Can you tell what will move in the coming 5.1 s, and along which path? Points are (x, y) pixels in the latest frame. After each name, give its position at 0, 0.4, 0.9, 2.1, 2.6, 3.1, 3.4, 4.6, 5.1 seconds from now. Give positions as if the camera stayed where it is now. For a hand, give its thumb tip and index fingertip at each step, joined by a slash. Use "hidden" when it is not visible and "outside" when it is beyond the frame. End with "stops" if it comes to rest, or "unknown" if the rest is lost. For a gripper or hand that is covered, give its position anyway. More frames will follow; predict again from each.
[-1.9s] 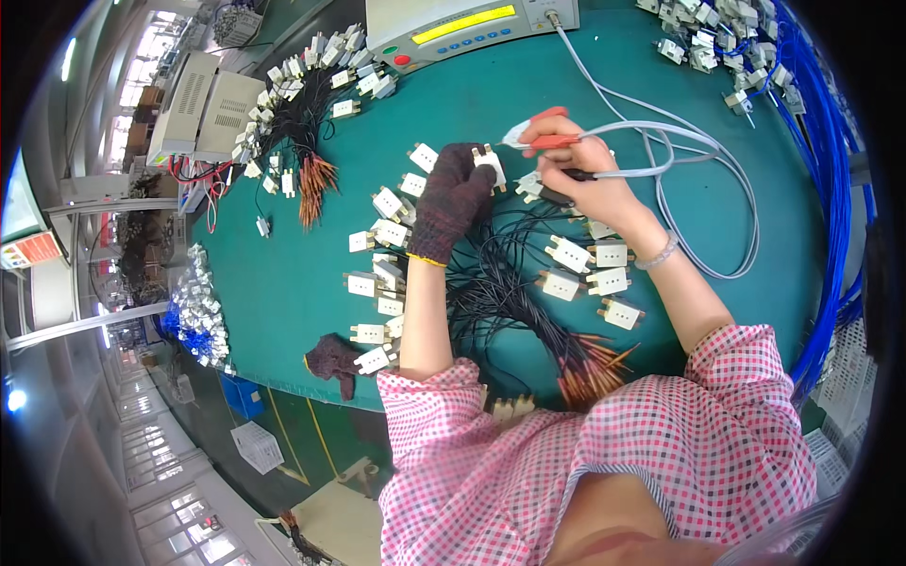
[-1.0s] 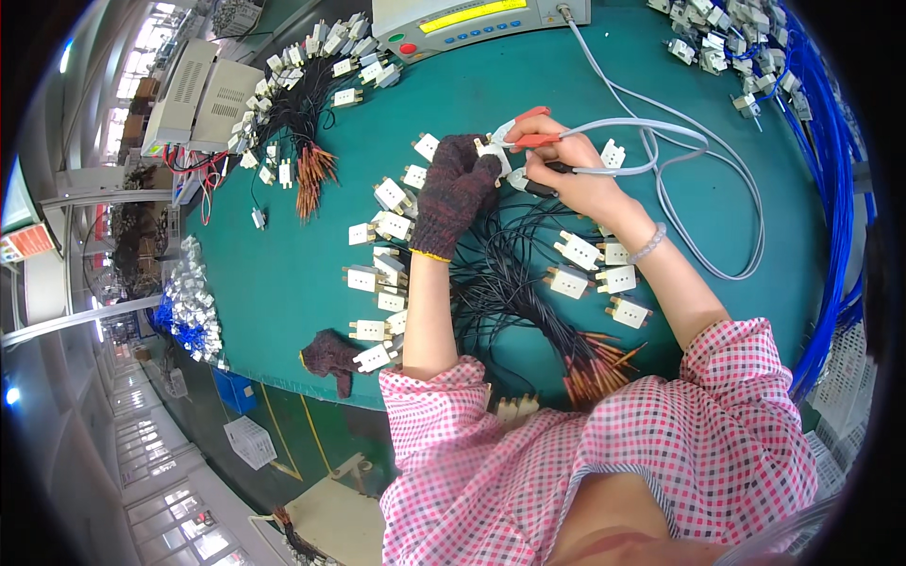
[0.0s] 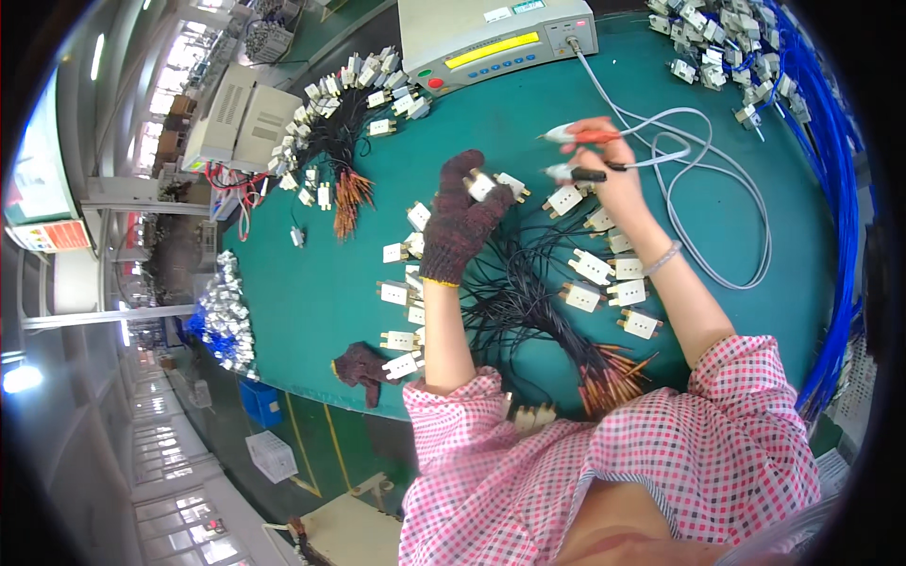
red and black test clips with grey leads: (586, 153) (584, 154) (561, 179) (533, 180) (617, 151) (618, 148) (606, 159) (601, 165) (615, 144)
white switch with black wire: (563, 200) (565, 198) (501, 173) (497, 171) (469, 164) hidden hidden hidden hidden
white switch with black wire: hidden hidden hidden hidden (585, 176) (535, 156) (555, 162) (559, 163) (510, 157)
left hand: (503, 190)/(482, 162) (561, 206)/(535, 181) (508, 185)/(507, 163) (487, 172)/(486, 157) (510, 174)/(488, 149) (542, 156)/(543, 139) (565, 177)/(552, 149) (565, 178)/(553, 151) (529, 165)/(506, 140)
right hand: (574, 156)/(568, 138) (571, 157)/(571, 137) (550, 183)/(542, 156) (520, 181)/(507, 163) (609, 147)/(609, 123) (611, 143)/(608, 125) (605, 161)/(590, 141) (593, 169)/(575, 155) (616, 142)/(599, 120)

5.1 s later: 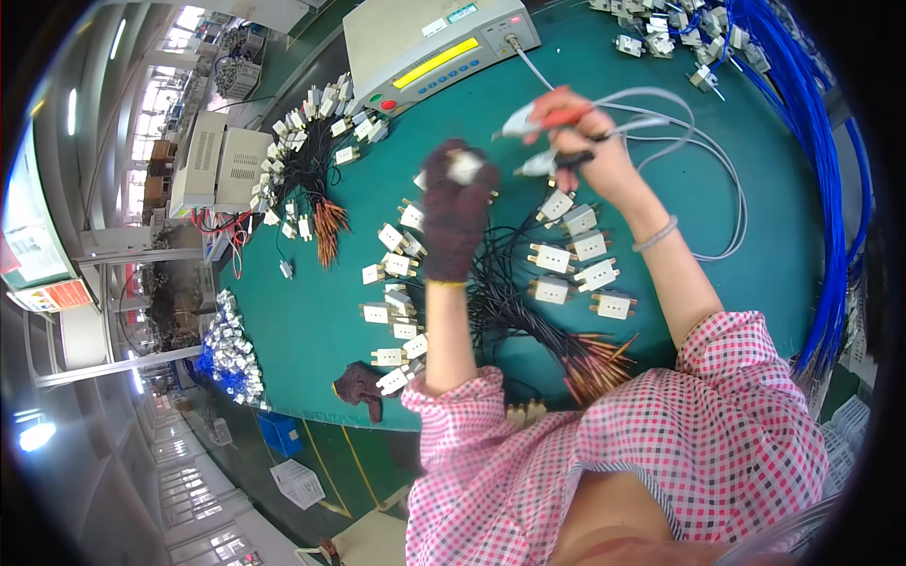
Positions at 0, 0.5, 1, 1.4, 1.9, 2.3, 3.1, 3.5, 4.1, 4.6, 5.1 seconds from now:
red and black test clips with grey leads: (559, 136) (603, 93) (555, 145) (553, 150) (538, 160) (540, 161) (591, 136) (565, 174) (546, 186) (539, 186) (538, 191)
white switch with black wire: hidden (554, 165) (491, 155) (490, 155) (500, 159) (501, 158) (476, 165) hidden hidden hidden hidden
white switch with black wire: (555, 207) (555, 207) (555, 207) (555, 207) (555, 207) (555, 207) (542, 202) (508, 186) stops
left hand: (482, 172)/(456, 151) (560, 172)/(536, 156) (496, 163)/(488, 145) (505, 162)/(489, 145) (517, 165)/(495, 149) (518, 164)/(482, 146) (527, 185)/(514, 164) (507, 183)/(499, 172) (500, 201)/(493, 178) (501, 199)/(491, 176) (507, 198)/(495, 177)
right hand: (560, 134)/(540, 115) (599, 82)/(582, 71) (554, 148)/(534, 127) (545, 154)/(526, 134) (537, 166)/(514, 150) (537, 168)/(515, 152) (586, 136)/(575, 116) (561, 173)/(552, 164) (541, 189)/(524, 170) (532, 188)/(515, 171) (535, 196)/(517, 179)

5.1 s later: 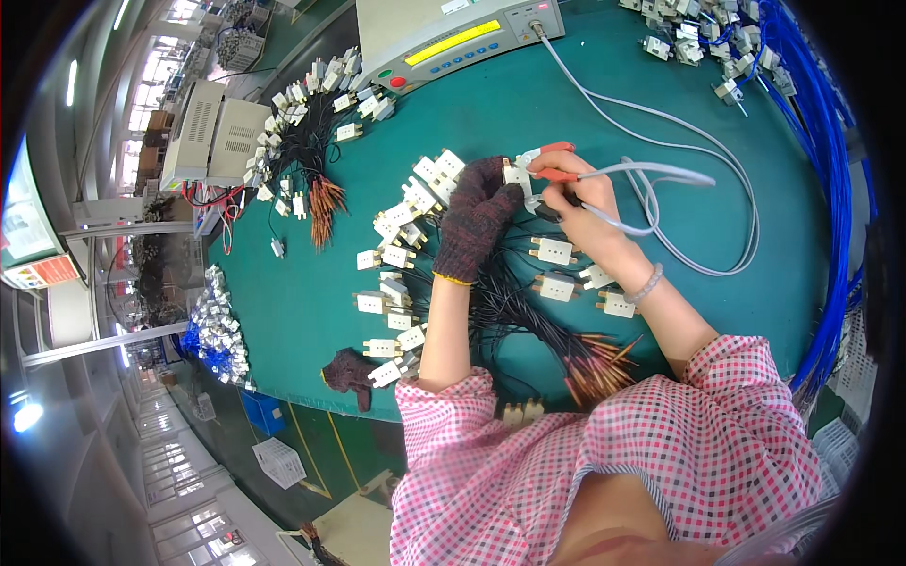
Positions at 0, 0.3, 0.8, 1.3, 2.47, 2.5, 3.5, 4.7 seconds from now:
red and black test clips with grey leads: (553, 187) (551, 187) (552, 182) (636, 177) (567, 171) (567, 172) (561, 171) (637, 175)
white switch with black wire: (517, 180) (517, 179) (518, 179) (506, 147) hidden hidden hidden hidden
white switch with black wire: (585, 213) (585, 213) (585, 213) (585, 213) (526, 163) (526, 164) (531, 167) hidden
white switch with black wire: (592, 239) (592, 239) (592, 239) (592, 239) (592, 239) (592, 239) (592, 239) (545, 158)
left hand: (519, 190)/(506, 166) (521, 188)/(505, 167) (520, 185)/(508, 166) (551, 194)/(549, 175) (518, 161)/(513, 145) (518, 162)/(513, 145) (511, 155)/(513, 142) (557, 170)/(550, 158)
right hand: (549, 192)/(533, 171) (547, 186)/(530, 167) (544, 187)/(529, 168) (626, 177)/(626, 164) (554, 182)/(548, 145) (552, 182)/(547, 145) (552, 180)/(542, 147) (623, 173)/(624, 146)

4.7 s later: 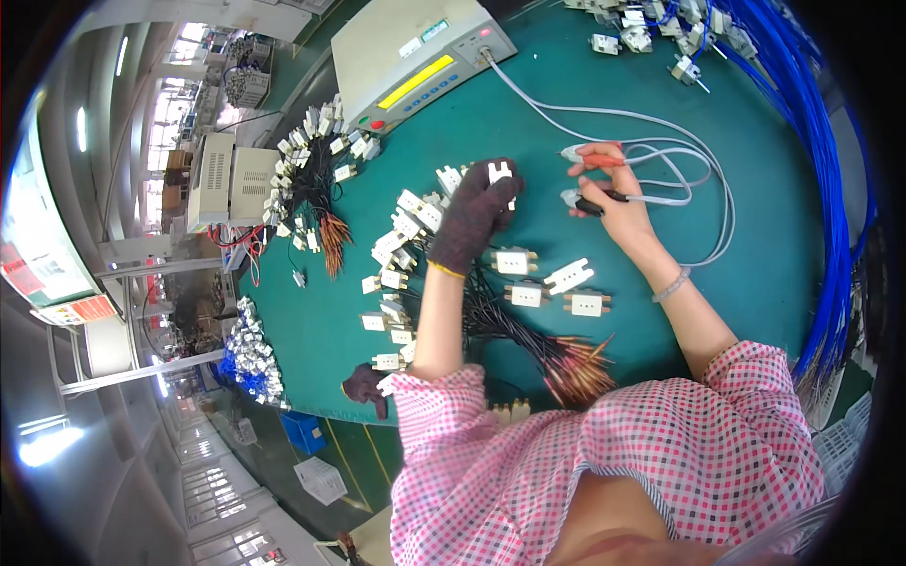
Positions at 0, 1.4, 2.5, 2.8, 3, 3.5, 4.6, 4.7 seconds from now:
red and black test clips with grey leads: (593, 178) (531, 187) (524, 184) (524, 188) (526, 181) (565, 159) (508, 196) (508, 196)
white switch with black wire: (501, 180) (501, 190) (507, 194) (504, 191) (498, 187) (522, 195) stops
white switch with black wire: (512, 262) (512, 262) (512, 262) (512, 262) (512, 262) (525, 228) (489, 199) (489, 199)
left hand: (515, 188)/(513, 176) (482, 181)/(491, 162) (487, 179)/(485, 160) (489, 180)/(484, 162) (482, 182)/(475, 162) (522, 231)/(522, 216) (475, 202)/(475, 175) (475, 203)/(475, 175)
right hand: (579, 180)/(577, 153) (527, 191)/(509, 171) (517, 193)/(500, 170) (517, 195)/(501, 173) (519, 191)/(506, 169) (556, 168)/(544, 143) (506, 210)/(488, 192) (505, 209)/(488, 191)

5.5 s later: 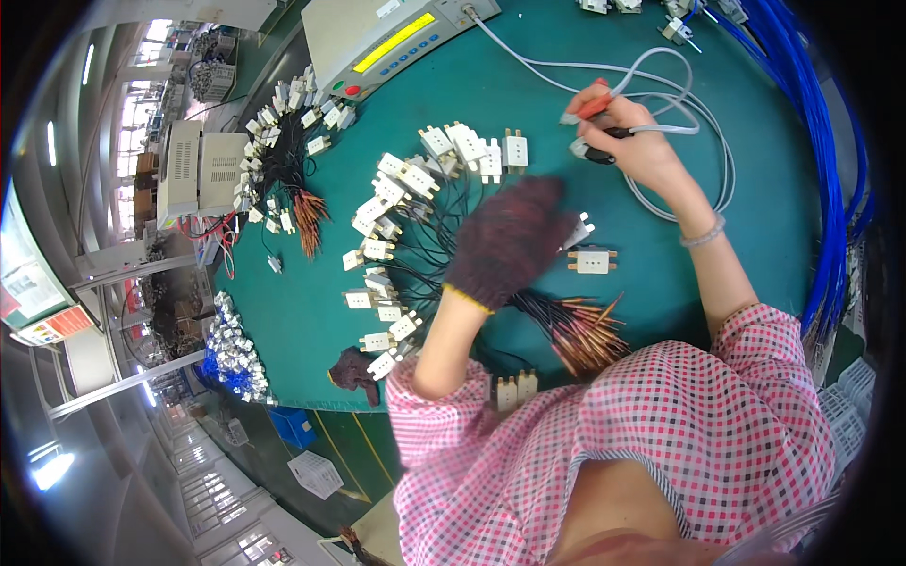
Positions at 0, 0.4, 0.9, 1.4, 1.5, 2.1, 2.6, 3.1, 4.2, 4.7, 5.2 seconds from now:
red and black test clips with grey leads: (595, 126) (588, 152) (547, 160) (543, 168) (541, 166) (640, 116) (557, 154) (540, 156) (590, 133) (609, 152) (512, 178)
white switch with black wire: (575, 231) (517, 155) (504, 161) (511, 166) (511, 164) (544, 171) (544, 171) (544, 171) (544, 171) (544, 171) hidden
white switch with black wire: (592, 262) (592, 262) (592, 262) (592, 262) (592, 262) (541, 205) (497, 162) (491, 160) (556, 187) stops
white switch with black wire: (526, 258) (526, 258) (526, 258) (526, 258) (526, 258) (526, 258) (526, 258) (526, 258) (526, 258) (490, 197) (477, 187)
left hand: (548, 207)/(527, 168) (531, 158)/(527, 148) (487, 148)/(488, 131) (499, 152)/(485, 130) (500, 152)/(484, 130) (602, 270)/(606, 237) (497, 156)/(492, 132) (468, 145)/(477, 128) (476, 177)/(468, 159) (496, 183)/(495, 175) (443, 159)/(468, 157)
right hand: (580, 132)/(577, 121) (583, 163)/(568, 138) (541, 169)/(524, 143) (536, 171)/(519, 151) (532, 170)/(516, 150) (629, 115)/(622, 89) (552, 159)/(540, 137) (525, 165)/(514, 136) (579, 136)/(565, 112) (599, 158)/(587, 136) (506, 183)/(485, 170)

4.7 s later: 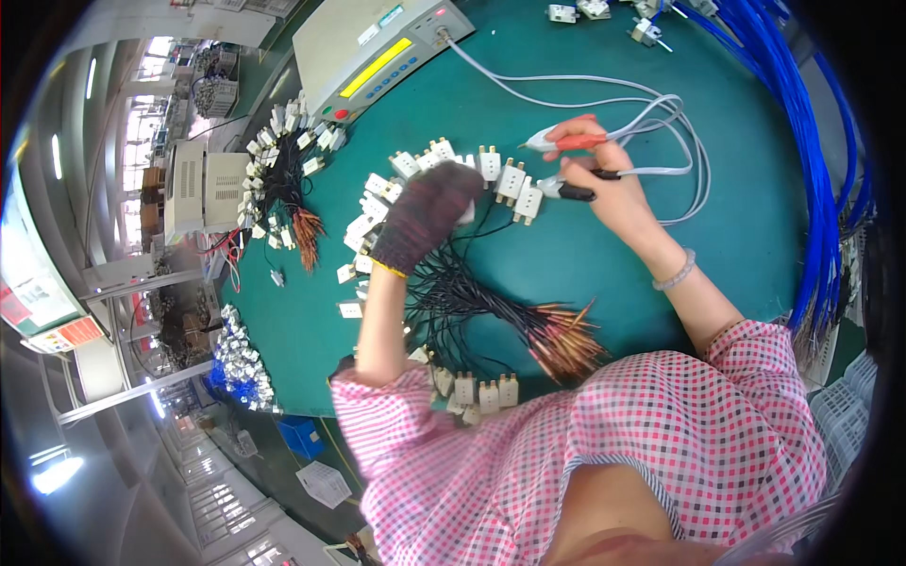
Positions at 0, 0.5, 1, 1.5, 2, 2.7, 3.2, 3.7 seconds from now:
red and black test clips with grey leads: (573, 161) (482, 193) (493, 190) (476, 190) (512, 117) (553, 61) stops
left hand: (471, 198)/(471, 190) (422, 177)/(448, 174) (437, 186)/(451, 175) (436, 183)/(444, 174) (422, 231)/(407, 219) (546, 332)/(522, 327) (553, 283)/(545, 280) (523, 370)/(500, 343)
right hand: (563, 168)/(550, 148) (478, 198)/(457, 187) (489, 199)/(467, 185) (474, 199)/(454, 186) (491, 113)/(480, 114) (524, 157)/(521, 170) (467, 300)/(485, 294) (463, 303)/(478, 304)

